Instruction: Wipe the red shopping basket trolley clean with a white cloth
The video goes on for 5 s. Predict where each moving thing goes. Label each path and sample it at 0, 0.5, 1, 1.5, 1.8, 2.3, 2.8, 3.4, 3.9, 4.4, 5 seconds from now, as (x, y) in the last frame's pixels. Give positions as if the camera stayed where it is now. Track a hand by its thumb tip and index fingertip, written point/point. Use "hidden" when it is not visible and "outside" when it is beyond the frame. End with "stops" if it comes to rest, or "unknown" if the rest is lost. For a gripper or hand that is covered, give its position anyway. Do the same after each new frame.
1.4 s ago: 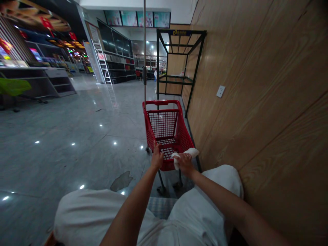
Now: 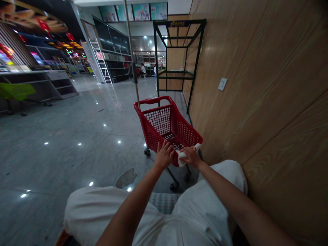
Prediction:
red shopping basket trolley: (167, 133) (160, 135) (158, 132) (158, 132) (159, 132) (159, 131) (158, 124) (158, 119) (160, 118) (163, 117) (165, 116)
white cloth: (188, 153) (185, 151) (186, 145) (178, 144) (182, 145) (179, 142) (174, 133) (182, 128) (163, 124) (165, 122) (174, 121)
left hand: (173, 152)/(175, 147) (176, 157)/(176, 147) (154, 134)/(152, 130) (154, 137)/(152, 131) (156, 137)/(154, 131) (154, 138)/(154, 131) (157, 132)/(156, 125) (148, 120)/(146, 119) (153, 121)/(150, 120) (157, 122)/(156, 119) (160, 121)/(157, 119)
right hand: (179, 158)/(180, 152) (177, 155)/(177, 148) (182, 145)/(182, 139) (175, 145)/(174, 139) (177, 145)/(176, 138) (177, 146)/(176, 139) (168, 133)/(167, 128) (180, 127)/(178, 126) (163, 125)/(160, 122) (159, 121)/(157, 118) (165, 125)/(164, 120)

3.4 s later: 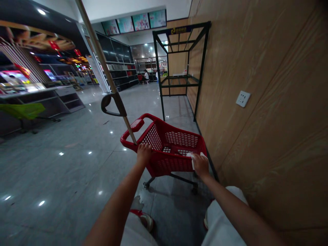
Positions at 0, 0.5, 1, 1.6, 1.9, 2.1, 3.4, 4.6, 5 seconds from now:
red shopping basket trolley: (165, 148) (167, 147) (172, 146) (174, 144) (173, 144) (173, 143) (175, 145) stops
white cloth: (196, 159) (171, 155) (175, 152) (185, 150) (201, 155) (192, 154) (177, 153) (178, 154) (191, 155)
left hand: (153, 151)/(151, 149) (159, 153)/(156, 151) (165, 154)/(162, 150) (167, 151)/(164, 148) (167, 151)/(165, 147) (167, 150)/(165, 147) (164, 149)/(164, 149) (165, 150)/(165, 150) (166, 153)/(166, 150)
right hand: (194, 158)/(191, 155) (172, 156)/(167, 151) (167, 153)/(165, 147) (175, 156)/(173, 148) (193, 154)/(193, 150) (185, 154)/(184, 149) (172, 154)/(168, 148) (173, 155)/(171, 148) (188, 157)/(184, 152)

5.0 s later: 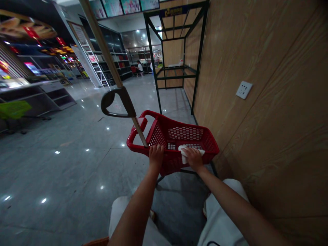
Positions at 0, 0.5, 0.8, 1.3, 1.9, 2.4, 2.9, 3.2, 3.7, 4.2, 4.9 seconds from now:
red shopping basket trolley: (173, 143) (172, 144) (172, 143) (172, 138) (176, 138) (179, 135) (176, 136) (173, 136) (176, 136) (176, 135) (171, 135)
white cloth: (189, 152) (176, 153) (176, 152) (165, 142) (170, 140) (186, 141) (192, 144) (182, 141) (201, 140) (203, 135) (188, 132)
left hand: (164, 151)/(163, 149) (163, 151)/(163, 150) (153, 156)/(157, 151) (145, 140)/(145, 140) (158, 140)/(156, 139) (182, 145)/(175, 136) (162, 130)/(162, 128) (164, 131)/(165, 130) (170, 136)/(172, 135) (172, 137)/(172, 134) (169, 136)/(169, 133)
right hand: (187, 154)/(182, 149) (171, 155)/(167, 150) (173, 151)/(167, 147) (161, 146)/(156, 140) (166, 147)/(162, 139) (184, 144)/(181, 136) (185, 147)/(182, 137) (173, 145)/(169, 135) (192, 140)/(189, 133) (198, 137)/(194, 132) (181, 138)/(177, 132)

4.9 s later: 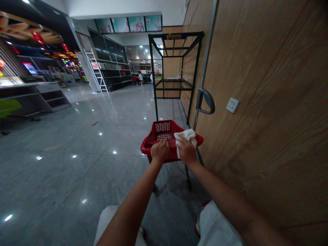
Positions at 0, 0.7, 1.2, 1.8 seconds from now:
white cloth: (185, 139) (174, 139) stops
right hand: (178, 144)/(175, 138) (169, 147)/(165, 142) (171, 146)/(167, 141) (172, 145)/(167, 140)

